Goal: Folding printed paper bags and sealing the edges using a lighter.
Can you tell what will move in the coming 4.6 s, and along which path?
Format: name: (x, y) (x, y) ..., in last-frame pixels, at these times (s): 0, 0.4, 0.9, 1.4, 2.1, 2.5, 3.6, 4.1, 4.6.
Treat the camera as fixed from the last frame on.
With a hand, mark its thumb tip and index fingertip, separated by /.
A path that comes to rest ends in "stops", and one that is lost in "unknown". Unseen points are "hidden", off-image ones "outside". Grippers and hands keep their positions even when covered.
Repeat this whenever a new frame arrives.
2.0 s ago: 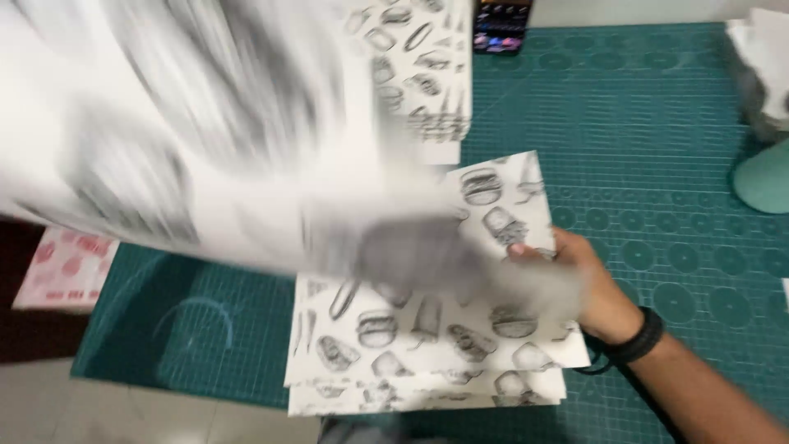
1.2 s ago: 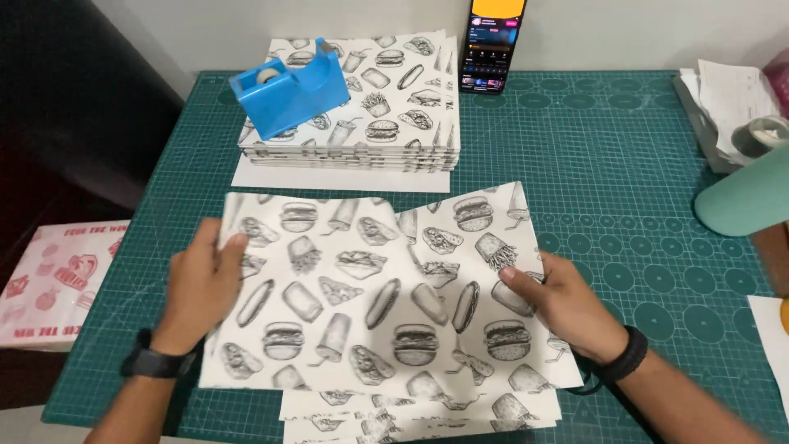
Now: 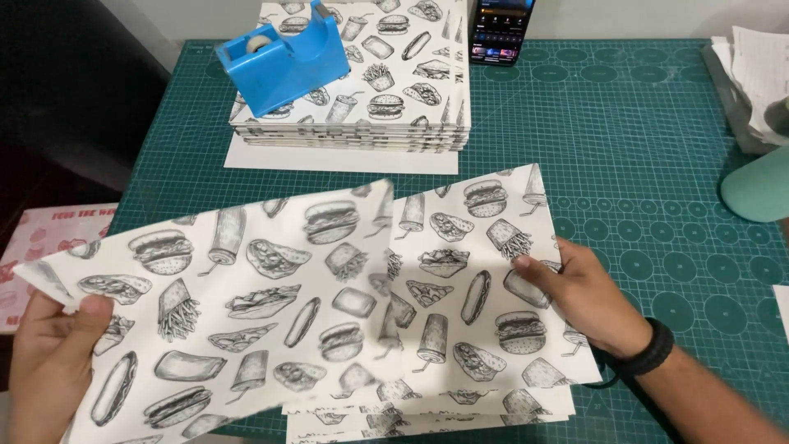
bundle of food-print paper sheets: (228, 314) (273, 289) (419, 305) (423, 291) (439, 288) (441, 303) (424, 297) (436, 267) (432, 271)
left hand: (105, 296)/(95, 261) (143, 277)/(143, 226) (295, 254)/(295, 259) (297, 253)/(297, 261) (336, 311)/(333, 307) (398, 383)/(381, 337) (306, 252)/(306, 264) (302, 253)/(295, 238) (319, 265)/(314, 236)
right hand: (518, 259)/(517, 275) (517, 261)/(513, 270) (541, 277)/(498, 247) (563, 220)/(504, 227) (584, 212)/(500, 222) (589, 212)/(503, 223) (527, 249)/(505, 233) (574, 255)/(555, 234) (545, 271)/(525, 237)

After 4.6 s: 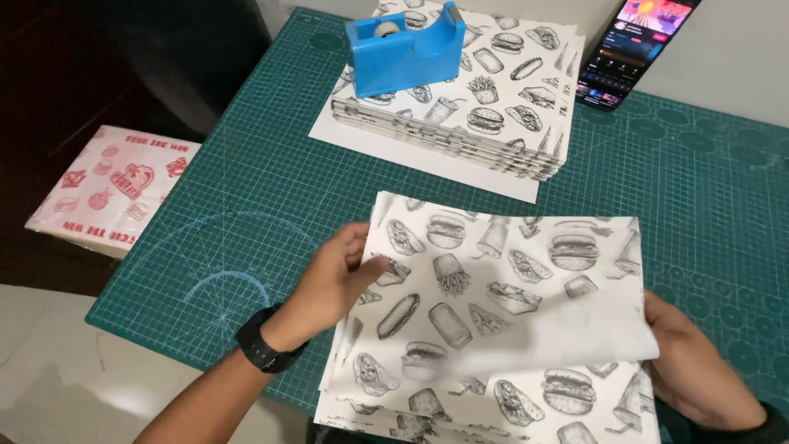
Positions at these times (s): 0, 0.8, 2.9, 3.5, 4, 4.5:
bundle of food-print paper sheets: (493, 296) (496, 403) (536, 290) (561, 320) (545, 331) (553, 329)
left hand: (387, 260)/(384, 231) (340, 426)/(353, 387) (375, 282)/(384, 266) (381, 291)/(368, 281) (370, 297)/(359, 303) (383, 310)/(377, 272)
right hand: (609, 326)/(590, 286) (699, 421)/(623, 404) (693, 324)/(709, 316) (699, 373)/(733, 333) (788, 385)/(786, 345) outside

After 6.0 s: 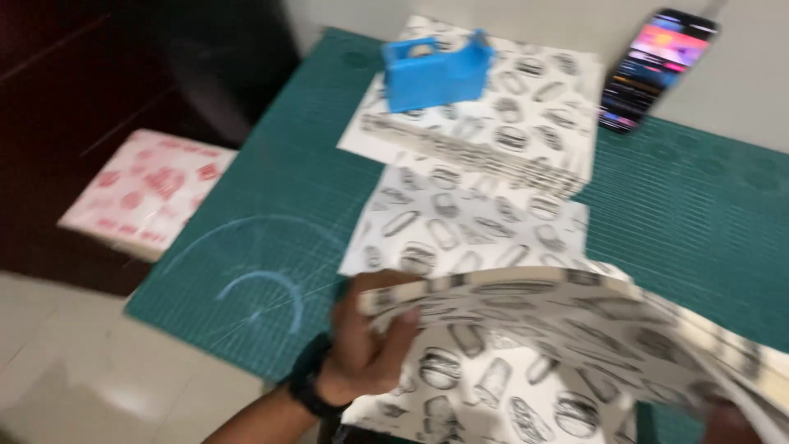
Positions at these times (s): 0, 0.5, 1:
bundle of food-print paper sheets: (567, 331) (564, 313) (578, 318)
left hand: (407, 311)/(405, 278) (411, 304)/(396, 312) (406, 294)/(404, 281)

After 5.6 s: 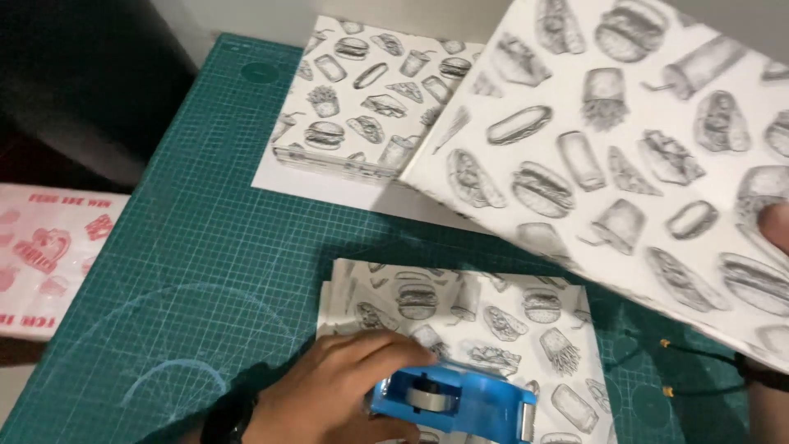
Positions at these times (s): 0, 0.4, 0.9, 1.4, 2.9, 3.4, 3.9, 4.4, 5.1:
bundle of food-print paper sheets: (623, 154) (484, 97) (430, 99) (425, 103) stops
blue tape dispenser: (454, 405) (438, 379) stops
left hand: (419, 428)/(437, 358) (288, 161)/(284, 167) (282, 137)/(294, 115) (314, 152)/(308, 132) stops
right hand: (748, 192)/(736, 135) (579, 102)/(567, 89) (515, 91)/(507, 83) (513, 88)/(506, 85) (498, 157)/(522, 101) (507, 85)/(516, 69) (503, 85)/(512, 62) (499, 82)/(508, 53) (539, 107)/(553, 78)

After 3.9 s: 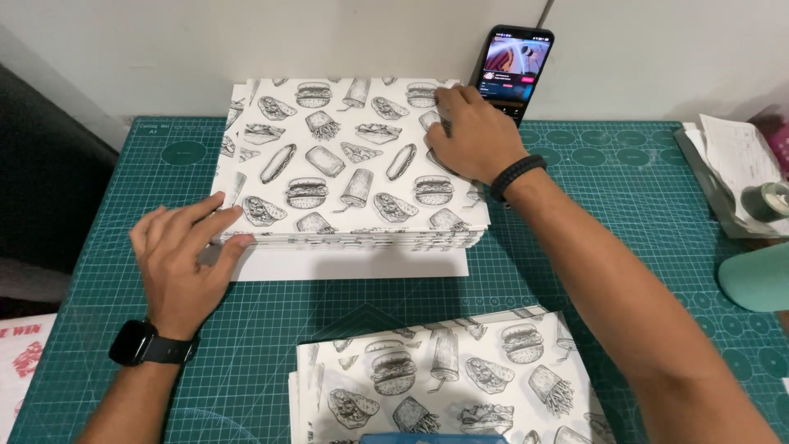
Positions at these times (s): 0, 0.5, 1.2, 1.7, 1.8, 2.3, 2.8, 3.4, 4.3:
blue tape dispenser: (434, 439) (434, 439) (434, 439) (434, 439) (434, 439) outside (458, 406) (373, 139) (387, 149)
left hand: (253, 238)/(237, 213) (253, 236)/(238, 213) (254, 236)/(240, 216) (253, 235)/(237, 211) (252, 235)/(239, 213) (253, 232)/(238, 215) (253, 235)/(238, 215) (250, 237)/(236, 218) (504, 395)/(502, 343)
right hand: (434, 124)/(439, 98) (429, 122)/(434, 89) (475, 140)/(483, 107) (459, 156)/(461, 111) (459, 157)/(462, 112) outside/(417, 414) outside/(438, 345) (376, 172)/(379, 94) (567, 355)/(576, 314)

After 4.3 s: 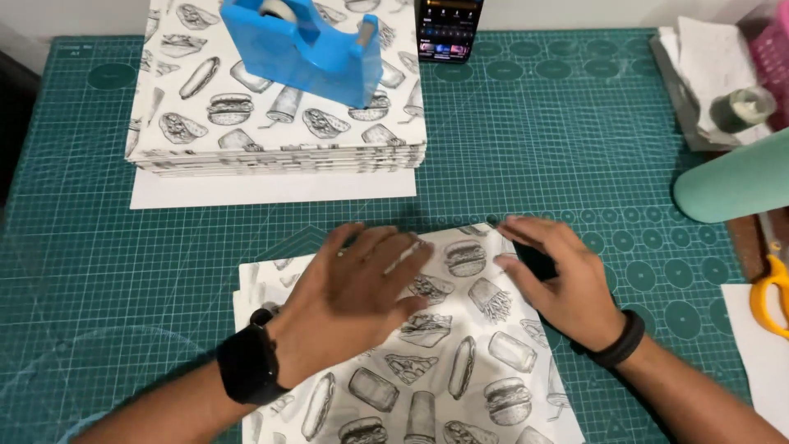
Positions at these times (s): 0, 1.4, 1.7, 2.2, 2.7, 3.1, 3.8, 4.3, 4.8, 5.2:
left hand: (426, 298)/(425, 250) (466, 268)/(456, 237) (460, 268)/(452, 248) (453, 253)/(443, 265) (456, 268)/(455, 271) (458, 270)/(453, 271) (453, 261)/(456, 266) (446, 267)/(453, 274) (446, 271)/(452, 273) (458, 274)/(450, 277)
right hand: (500, 265)/(509, 224) (501, 270)/(515, 235) (507, 272)/(517, 251) (508, 271)/(513, 257) (512, 269)/(521, 249) (507, 272)/(522, 250) (495, 260)/(516, 228) (496, 263)/(515, 238) (498, 270)/(527, 230) (497, 260)/(511, 235)

